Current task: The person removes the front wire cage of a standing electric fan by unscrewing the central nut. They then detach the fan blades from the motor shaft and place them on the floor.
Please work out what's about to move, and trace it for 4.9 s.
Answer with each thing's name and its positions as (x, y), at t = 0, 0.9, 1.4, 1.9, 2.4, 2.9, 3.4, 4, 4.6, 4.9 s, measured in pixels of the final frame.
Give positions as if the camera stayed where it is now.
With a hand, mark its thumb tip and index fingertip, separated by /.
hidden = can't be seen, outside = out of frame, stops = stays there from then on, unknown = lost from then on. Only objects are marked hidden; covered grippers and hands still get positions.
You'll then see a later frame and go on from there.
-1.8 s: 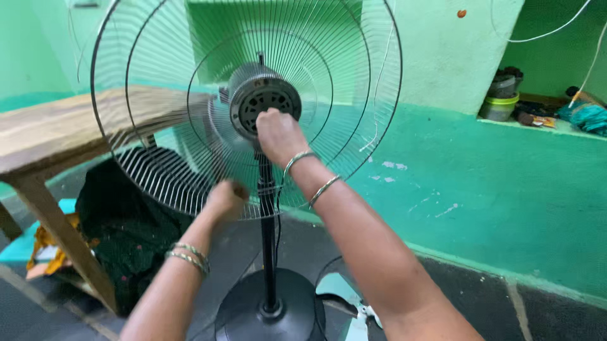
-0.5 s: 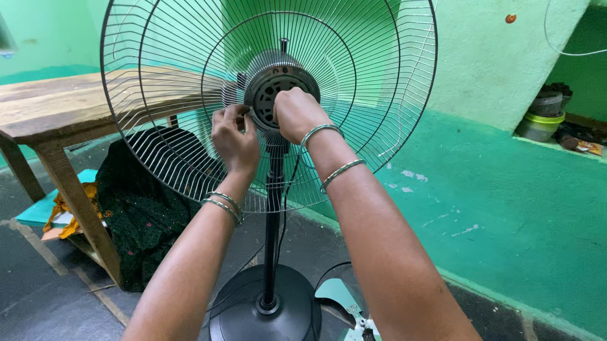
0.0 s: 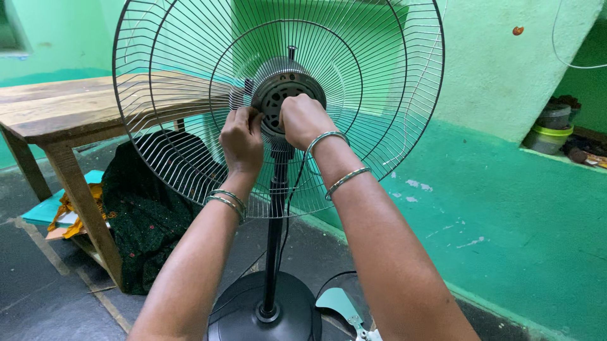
round wire fan cage: (285, 97) (301, 97) (297, 91) stops
left hand: (258, 114)/(254, 112) (263, 115)/(262, 110) (261, 107)/(260, 100) (258, 105)/(256, 99) (254, 105)/(254, 96) (257, 100)/(254, 94) (258, 102)/(256, 91) (256, 104)/(256, 89) (256, 97)/(251, 90) (259, 100)/(253, 93)
right hand: (296, 126)/(288, 129) (297, 129)/(290, 121) (293, 114)/(290, 108) (288, 118)/(282, 112) (286, 118)/(275, 116) stops

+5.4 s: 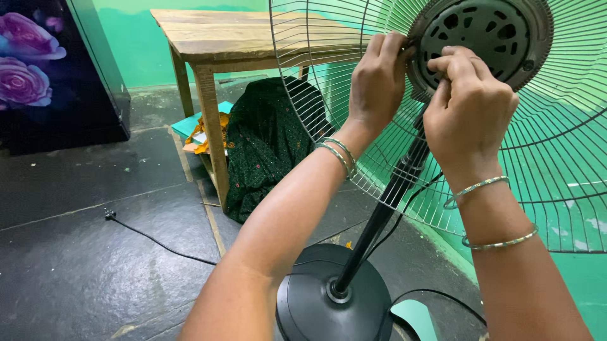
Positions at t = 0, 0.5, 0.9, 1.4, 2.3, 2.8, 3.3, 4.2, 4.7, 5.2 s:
round wire fan cage: (479, 44) (478, 47) (477, 45) (468, 44) (455, 47) (451, 44) (441, 36) (429, 33) (433, 41) (422, 29)
left hand: (408, 49)/(402, 40) (407, 51)/(403, 41) (408, 52)/(406, 44) (402, 44)/(392, 48) (397, 45)/(389, 50) (386, 54)/(390, 44) (403, 57)/(402, 52) (416, 102)/(436, 53) (421, 91)/(441, 65) (425, 94)/(436, 63)
right hand: (448, 78)/(435, 71) (448, 85)/(437, 74) (447, 88)/(436, 67) (439, 98)/(428, 68) (429, 102)/(422, 70) (429, 100)/(422, 72) (428, 88)/(418, 71) (469, 99)/(478, 87) (468, 114)/(479, 102) (413, 33)/(408, 21)

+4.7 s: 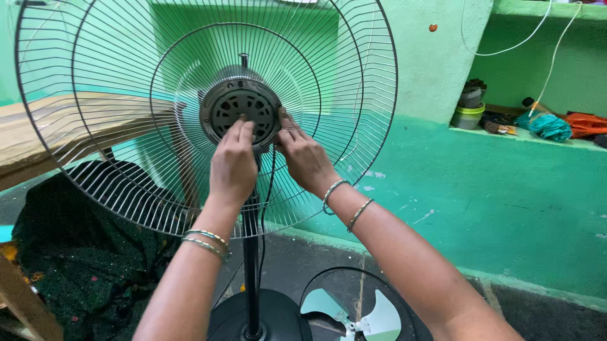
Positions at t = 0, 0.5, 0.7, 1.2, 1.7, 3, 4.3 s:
round wire fan cage: (233, 108) (223, 105) (220, 107) (223, 109) (226, 109) stops
left hand: (244, 142)/(247, 121) (248, 143)/(243, 121) (246, 146)/(242, 122) (243, 149)/(243, 125) (245, 151)/(248, 123) (247, 151)/(242, 119) (253, 151)/(245, 122)
right hand: (280, 145)/(281, 135) (219, 112)/(210, 105) (199, 114)/(195, 108) (195, 122)/(201, 116) (207, 115)/(204, 110) (204, 117)/(200, 112) (206, 120)/(206, 116)

